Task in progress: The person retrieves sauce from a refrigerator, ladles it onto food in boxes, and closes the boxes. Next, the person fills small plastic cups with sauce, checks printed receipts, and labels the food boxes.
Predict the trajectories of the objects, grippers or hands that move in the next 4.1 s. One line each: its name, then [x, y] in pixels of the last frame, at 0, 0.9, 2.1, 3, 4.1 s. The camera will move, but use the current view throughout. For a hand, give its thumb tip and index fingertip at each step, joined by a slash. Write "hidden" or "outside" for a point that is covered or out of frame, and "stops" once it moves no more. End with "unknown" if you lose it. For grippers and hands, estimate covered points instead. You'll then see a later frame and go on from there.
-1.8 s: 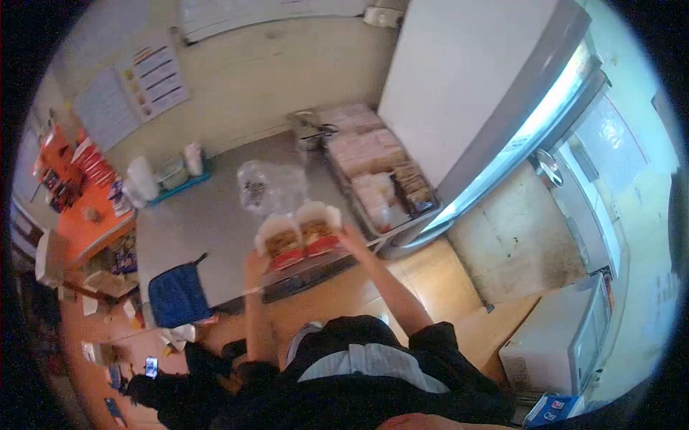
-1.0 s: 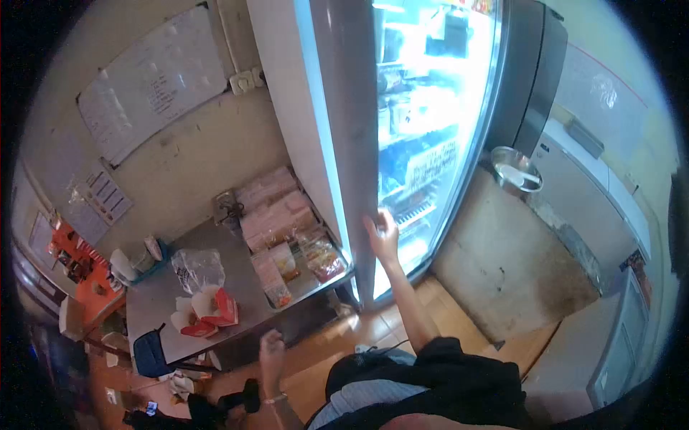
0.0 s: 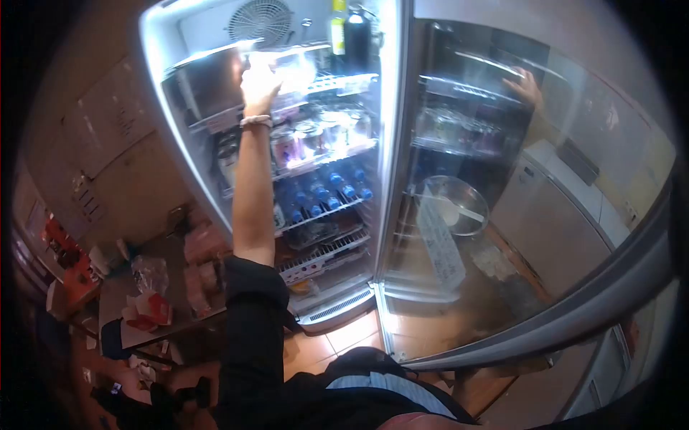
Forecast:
steel sauce pan, half covered with film: [289, 69] [295, 67] [185, 356] [104, 335] [101, 304]
black long-handled ladle: [306, 30] [321, 30] [186, 381] [112, 317] [115, 308]
left hand: [285, 69]/[268, 60] [297, 54]/[296, 53] [182, 390]/[163, 372] [105, 352]/[92, 347] [98, 318]/[89, 309]
right hand: [508, 306]/[502, 289] [506, 253]/[506, 246] [199, 369]/[190, 366] [123, 306]/[124, 312] [128, 311]/[129, 308]

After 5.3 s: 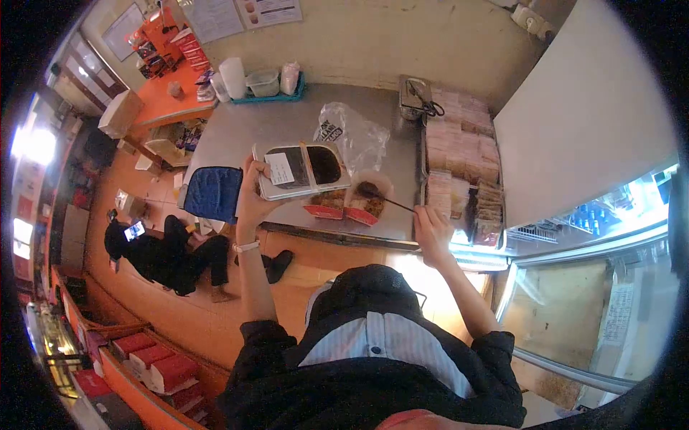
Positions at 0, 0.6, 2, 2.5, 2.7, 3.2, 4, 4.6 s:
steel sauce pan, half covered with film: [303, 170] [295, 176] [274, 180] [279, 181] [278, 182] [276, 183] stops
black long-handled ladle: [392, 202] [395, 191] [408, 191] [403, 198] [400, 198] [395, 197] stops
left hand: [292, 195]/[268, 176] [287, 200]/[262, 181] [272, 207]/[249, 186] [272, 208]/[246, 189] [272, 206]/[246, 189] [267, 212]/[238, 195] stops
right hand: [417, 216]/[418, 212] [421, 206]/[423, 201] [436, 206]/[436, 200] [436, 217]/[436, 209] [433, 216]/[434, 210] [424, 212]/[424, 207] stops

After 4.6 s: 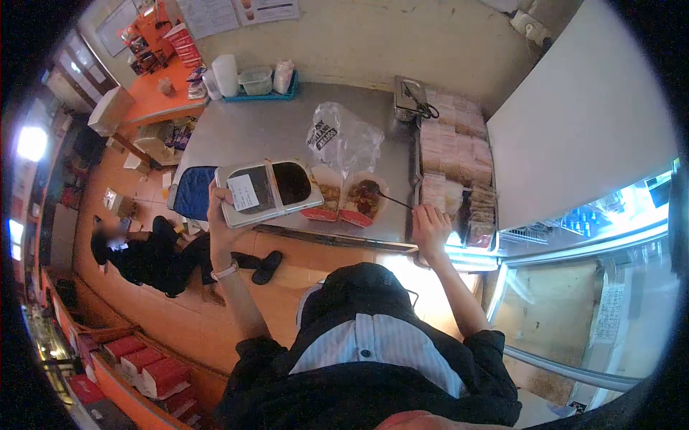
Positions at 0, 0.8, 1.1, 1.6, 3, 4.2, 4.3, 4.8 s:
steel sauce pan, half covered with film: [269, 190] [268, 190] [266, 192] [248, 200] [273, 195] [644, 312] [646, 304] [636, 289]
black long-handled ladle: [390, 199] [392, 198] [394, 204] [394, 207] [369, 180] [642, 345] [642, 342] [636, 325]
sauce-stained pan, mostly covered with film: hidden hidden hidden hidden hidden [665, 186] [665, 186] [649, 151]
left hand: [261, 218]/[231, 201] [258, 219]/[229, 202] [260, 220]/[229, 204] [238, 225]/[210, 217] [258, 229]/[231, 207] [638, 311]/[655, 285] [652, 288]/[667, 266] [657, 148]/[656, 145]
right hand: [417, 212]/[418, 209] [420, 219]/[422, 214] [425, 221]/[425, 218] [422, 222]/[422, 218] [407, 192]/[410, 185] [632, 328]/[642, 338] [637, 322]/[646, 334] [630, 307]/[639, 315]

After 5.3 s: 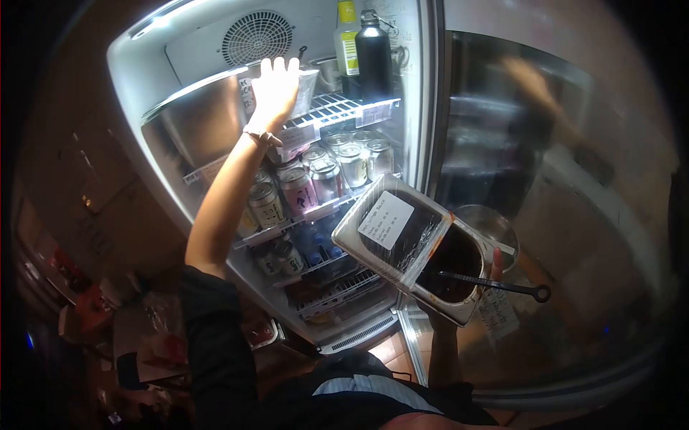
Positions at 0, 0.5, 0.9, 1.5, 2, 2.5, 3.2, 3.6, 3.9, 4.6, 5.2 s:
steel sauce pan, half covered with film: [416, 247] [398, 256] [402, 255] [412, 146] [314, 82] [294, 83] [294, 83] hidden hidden hidden hidden
black long-handled ladle: [491, 283] [478, 281] [479, 282] [531, 188] [335, 37] [309, 54] hidden hidden hidden hidden hidden
sauce-stained pan, mostly covered with film: [289, 92] [296, 91] [297, 75] [256, 212] [224, 262] [200, 278] [174, 315] [157, 336] [137, 350] [137, 366] [120, 363]
black long-handled ladle: [301, 54] [315, 57] [323, 37] [314, 171] [261, 228] [229, 241] [184, 279] [128, 314] [106, 323] [150, 347] [130, 344]
left hand: [292, 82]/[290, 69] [322, 82]/[304, 67] [315, 67]/[304, 56] [254, 265]/[237, 267] [219, 308]/[210, 301] [189, 316]/[177, 314] [159, 347]/[149, 347] [146, 370]/[135, 364] [125, 374]/[117, 366] [131, 384]/[126, 376] [114, 377]/[110, 371]
right hand: [419, 292]/[466, 255] [413, 294]/[448, 263] [416, 296]/[448, 264] [401, 184]/[495, 152] [294, 85]/[320, 57] [303, 81]/[340, 36] [258, 81]/[267, 58] [161, 311]/[158, 302] [140, 310]/[132, 308] [173, 337]/[173, 338] [147, 342]/[148, 339]

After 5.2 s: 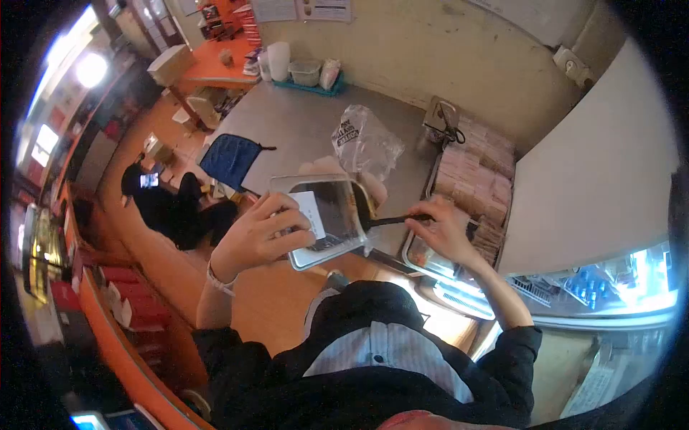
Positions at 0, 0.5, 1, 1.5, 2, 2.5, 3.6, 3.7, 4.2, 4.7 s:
sauce-stained pan, mostly covered with film: [321, 218] [272, 157] [261, 147] [257, 154] [249, 148] [240, 146] [236, 146] stops
black long-handled ladle: [396, 219] [336, 175] [327, 160] [345, 152] [334, 168] [338, 161] [336, 178] [335, 177] [339, 167] [338, 163]
left hand: [298, 250]/[306, 242] [253, 184]/[256, 169] [248, 172]/[249, 158] [243, 174]/[245, 161] [237, 169]/[235, 156] [229, 169]/[224, 153] [224, 165]/[219, 152] stops
right hand: [410, 224]/[410, 217] [353, 182]/[356, 176] [352, 170]/[357, 165] [371, 170]/[375, 162] [369, 188]/[367, 179] [372, 183]/[368, 174] [374, 206]/[366, 190] [374, 205]/[366, 189] [377, 191]/[371, 181] [377, 191]/[371, 178]

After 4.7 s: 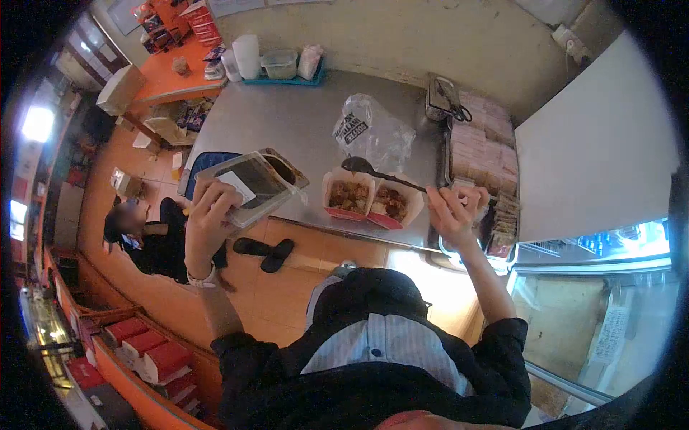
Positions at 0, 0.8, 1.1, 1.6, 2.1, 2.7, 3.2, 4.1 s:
sauce-stained pan, mostly covered with film: [252, 187] [247, 185] [242, 192] [240, 198] [242, 197] [241, 200] [248, 191] [244, 199]
black long-handled ladle: [384, 176] [367, 190] [372, 186] [371, 187] [366, 179] [366, 187] stops
left hand: [241, 214]/[233, 201] [236, 215]/[228, 200] [234, 218]/[225, 204] [233, 223]/[224, 211] [232, 223]/[224, 211] [226, 224]/[222, 211] [228, 214]/[226, 202] [228, 217]/[227, 205]
right hand: [433, 201]/[429, 192] [397, 198]/[393, 193] [402, 193]/[398, 189] [398, 193]/[395, 191] [397, 189]/[395, 187] [390, 193]/[388, 190] [385, 194]/[382, 191] [397, 195]/[390, 189]

